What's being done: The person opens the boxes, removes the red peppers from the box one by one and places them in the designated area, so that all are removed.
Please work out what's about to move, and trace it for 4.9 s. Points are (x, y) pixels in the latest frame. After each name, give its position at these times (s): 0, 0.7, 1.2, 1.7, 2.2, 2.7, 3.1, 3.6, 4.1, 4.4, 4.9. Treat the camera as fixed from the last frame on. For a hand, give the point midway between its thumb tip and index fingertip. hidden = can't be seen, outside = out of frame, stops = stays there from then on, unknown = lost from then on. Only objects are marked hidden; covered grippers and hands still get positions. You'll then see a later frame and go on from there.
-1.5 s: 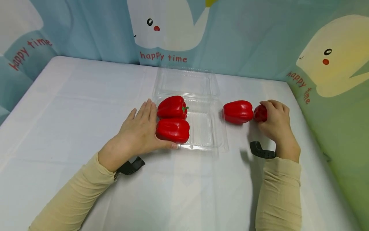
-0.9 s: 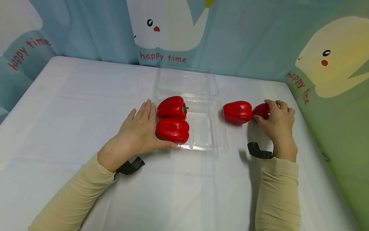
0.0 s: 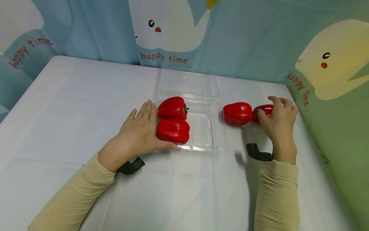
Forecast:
red bell pepper: (173, 131) (173, 131) (173, 131) (173, 131) (173, 130) (173, 129) (178, 129) (194, 127) (197, 132) (193, 135) (193, 134)
red bell pepper with green stem: (172, 108) (172, 108) (172, 108) (172, 108) (172, 108) (172, 108) (174, 107) (182, 113) (184, 115) (179, 114) (179, 114)
right hand: (274, 103) (248, 96) (218, 106) (189, 121) (180, 131) (183, 130) (190, 128) (206, 125) (207, 131) (196, 137) (195, 135)

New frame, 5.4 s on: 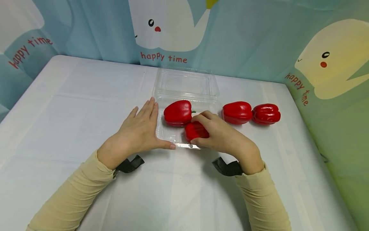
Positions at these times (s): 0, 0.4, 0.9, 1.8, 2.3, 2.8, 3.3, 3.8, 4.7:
red bell pepper: (200, 132) (204, 129) (211, 125) (237, 117) (245, 121) (241, 128) (242, 134) (239, 137) (239, 137)
right hand: (199, 133) (204, 128) (212, 123) (238, 115) (246, 118) (240, 125) (239, 132) (237, 137) (232, 119)

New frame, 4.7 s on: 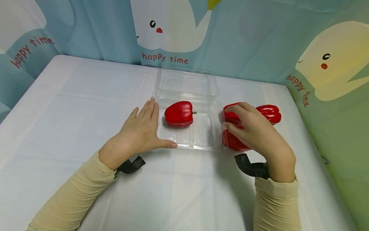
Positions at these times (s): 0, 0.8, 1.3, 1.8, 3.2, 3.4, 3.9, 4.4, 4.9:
red bell pepper with green stem: (179, 114) (179, 114) (178, 114) (184, 119) (199, 127) (198, 127) (202, 123) (210, 119) (227, 115)
right hand: (233, 120) (200, 117) (188, 119) (188, 122) (198, 128) (198, 127) (202, 124) (214, 118) (229, 114)

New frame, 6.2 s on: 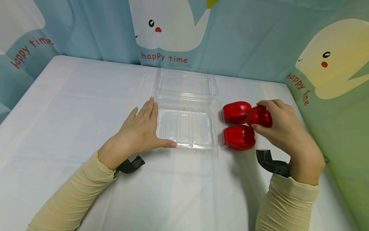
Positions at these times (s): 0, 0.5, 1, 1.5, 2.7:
red bell pepper with green stem: (262, 117) (269, 122) (269, 131) (268, 136) (268, 139)
right hand: (263, 116) (272, 120) (271, 130) (267, 136) (263, 121)

